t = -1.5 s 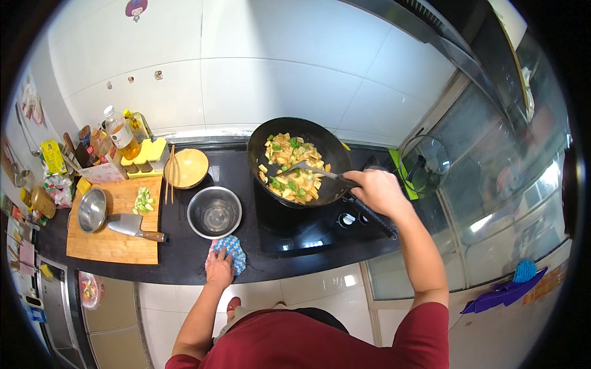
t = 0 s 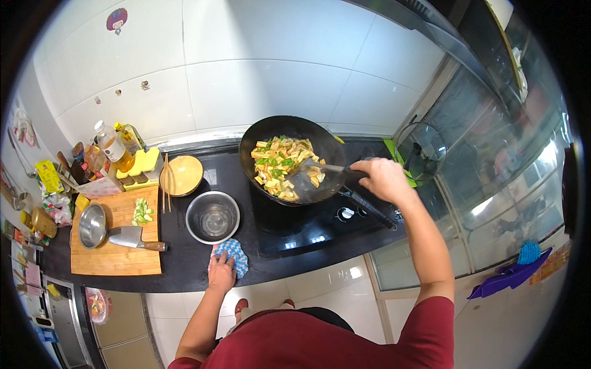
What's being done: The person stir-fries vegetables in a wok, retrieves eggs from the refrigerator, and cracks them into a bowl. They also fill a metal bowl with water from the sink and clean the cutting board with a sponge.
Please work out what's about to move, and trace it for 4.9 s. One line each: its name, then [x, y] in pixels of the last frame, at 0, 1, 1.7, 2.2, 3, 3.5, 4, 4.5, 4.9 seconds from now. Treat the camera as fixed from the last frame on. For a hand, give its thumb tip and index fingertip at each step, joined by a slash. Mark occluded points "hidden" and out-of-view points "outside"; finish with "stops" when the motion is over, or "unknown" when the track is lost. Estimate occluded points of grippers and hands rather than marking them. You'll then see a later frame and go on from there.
metal spatula with black handle: [323, 169] [312, 169] [306, 143] [333, 162] [311, 188] [326, 192] [331, 174] [314, 179] [307, 173]
right hand: [363, 181]/[355, 168] [340, 185]/[340, 176] [330, 155]/[328, 152] [378, 182]/[373, 170] [345, 198]/[342, 187] [365, 208]/[360, 198] [366, 186]/[365, 181] [347, 178]/[346, 177] [332, 167]/[330, 163]

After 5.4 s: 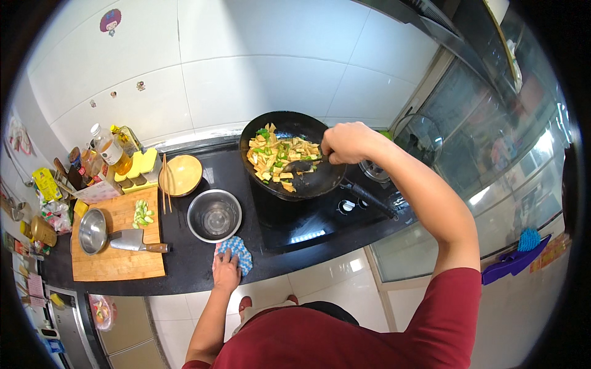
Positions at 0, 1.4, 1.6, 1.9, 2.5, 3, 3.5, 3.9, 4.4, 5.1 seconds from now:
metal spatula with black handle: [308, 163] [316, 164] [345, 165] [333, 171] [340, 152] [297, 134] [338, 166] [334, 169] [321, 162] [336, 191]
left hand: [239, 271]/[237, 257] [239, 271]/[237, 258] [238, 272]/[236, 259] [239, 272]/[237, 258] [239, 273]/[236, 258] [236, 265]/[233, 248] [236, 262]/[233, 246] [237, 262]/[234, 245] [236, 262]/[233, 246] [241, 266]/[237, 250]
right hand: [338, 157]/[334, 152] [363, 173]/[349, 161] [390, 177]/[380, 164] [367, 182]/[360, 170] [375, 159]/[371, 151] [320, 147]/[319, 140] [384, 182]/[374, 168] [368, 180]/[364, 170] [350, 182]/[345, 169] [361, 219]/[360, 200]

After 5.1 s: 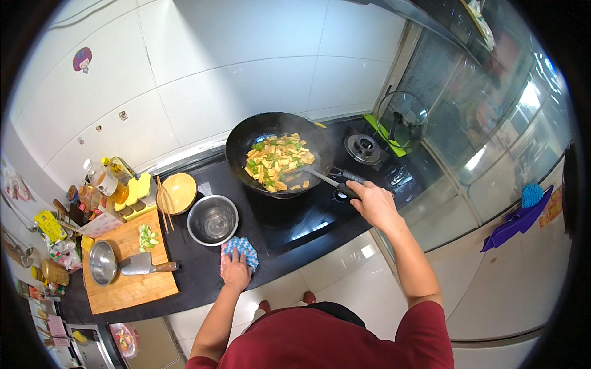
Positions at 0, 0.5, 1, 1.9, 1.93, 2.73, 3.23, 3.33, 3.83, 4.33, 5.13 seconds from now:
metal spatula with black handle: [325, 179] [331, 184] [328, 179] [345, 195] [345, 195] hidden hidden hidden hidden hidden hidden
beige upper refrigerator door: hidden hidden hidden hidden hidden hidden [527, 134] [527, 134] [527, 134] [527, 134] [505, 113]
left hand: [250, 270]/[244, 255] [251, 273]/[246, 255] [249, 270]/[249, 254] [291, 282]/[291, 264] [303, 284]/[304, 268] [449, 296]/[451, 286] [478, 274]/[481, 265] [482, 269]/[484, 260] [487, 244]/[489, 235] [491, 201]/[491, 193] [479, 133]/[473, 128]
right hand: [355, 202]/[351, 184] [354, 247]/[369, 227] [354, 201]/[352, 183] [385, 247]/[390, 238] [391, 254]/[396, 249] [472, 287]/[471, 291] [497, 269]/[498, 271] [500, 266]/[501, 267] [501, 244]/[502, 241] [501, 215]/[501, 212] [489, 185]/[488, 181]

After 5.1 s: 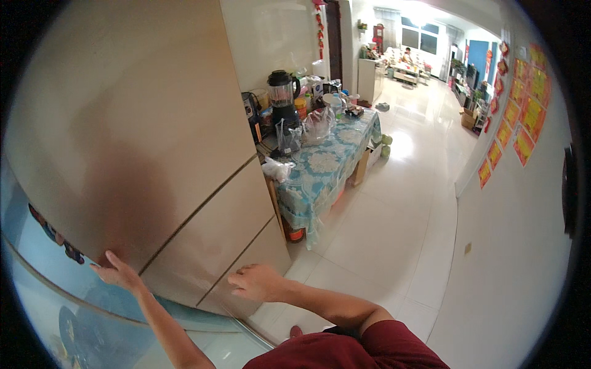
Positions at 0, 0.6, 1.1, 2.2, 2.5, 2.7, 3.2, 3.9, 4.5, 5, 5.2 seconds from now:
beige upper refrigerator door: [134, 129] [133, 128] [171, 222] [343, 96] [307, 88] stops
clear plastic egg drawer: hidden hidden hidden [149, 165] [149, 165] [149, 165] [151, 166] [158, 178] [152, 179] stops
left hand: [106, 253]/[96, 256] [98, 273]/[99, 269] [215, 357]/[211, 335] [216, 226]/[217, 223] [154, 185]/[157, 180] [123, 171]/[130, 169] [118, 171]/[127, 167] [136, 188]/[141, 183] [114, 181]/[105, 176] [120, 177]/[112, 174] [120, 178]/[112, 175]
right hand: [237, 292]/[238, 281] [245, 298]/[247, 286] [277, 316]/[268, 301] [419, 213]/[408, 207] [352, 228]/[342, 233] [303, 223]/[296, 228] [262, 226]/[260, 229] [202, 204]/[202, 200] [142, 152]/[143, 147] [159, 173]/[152, 169] [159, 176]/[152, 171]

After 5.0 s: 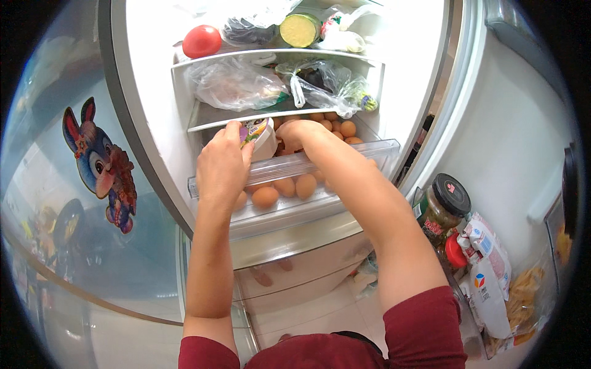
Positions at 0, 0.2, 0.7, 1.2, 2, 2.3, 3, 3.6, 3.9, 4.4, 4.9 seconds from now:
brown egg: hidden hidden hidden [273, 145] [232, 141] stops
right hand: [288, 158]/[279, 146] [285, 160]/[276, 146] [293, 156]/[287, 149] [264, 148]/[268, 142] [320, 135]/[326, 127] unknown

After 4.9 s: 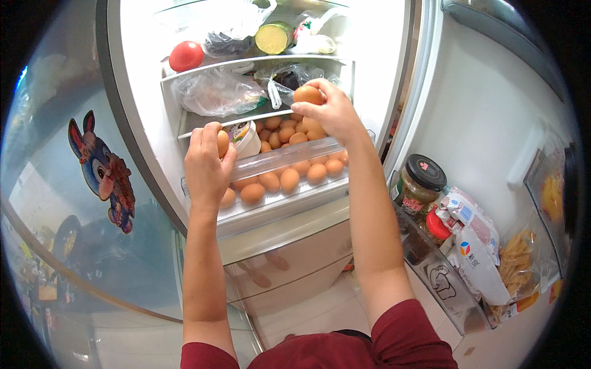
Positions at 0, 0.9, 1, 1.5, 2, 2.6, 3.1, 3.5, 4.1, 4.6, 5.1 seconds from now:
beige upper refrigerator door: [485, 180] [485, 180] [485, 180] [485, 180] [485, 180] [485, 180] [485, 180] [514, 215] [505, 218] [504, 223] [425, 237]
clear plastic egg drawer: [279, 172] [273, 164] [271, 160] [257, 146] [259, 144] [241, 133] stops
brown egg: [222, 143] hidden hidden hidden [274, 144] [367, 309] [465, 352] [474, 338] hidden hidden outside
brown egg: [307, 96] [339, 208] [339, 208] [336, 212] [341, 247] [393, 337] [426, 352] [421, 352] [406, 362] [407, 367] outside
brown egg: hidden [343, 233] [343, 233] [339, 236] [346, 269] [400, 351] [428, 363] [423, 364] outside outside outside
left hand: [232, 145]/[222, 127] [289, 169]/[296, 165] [288, 163]/[294, 159] [277, 143]/[281, 133] [277, 144]/[275, 133] [376, 300]/[376, 295] [466, 348]/[485, 326] [472, 337]/[493, 315] [475, 326]/[491, 311] [455, 344]/[471, 330] outside
right hand: [299, 112]/[306, 94] [349, 208]/[329, 201] [347, 207]/[328, 199] [343, 212]/[327, 204] [352, 241]/[331, 238] [405, 329]/[382, 334] [436, 344]/[417, 347] [431, 345]/[412, 349] [415, 354]/[396, 360] [414, 360]/[397, 365] outside

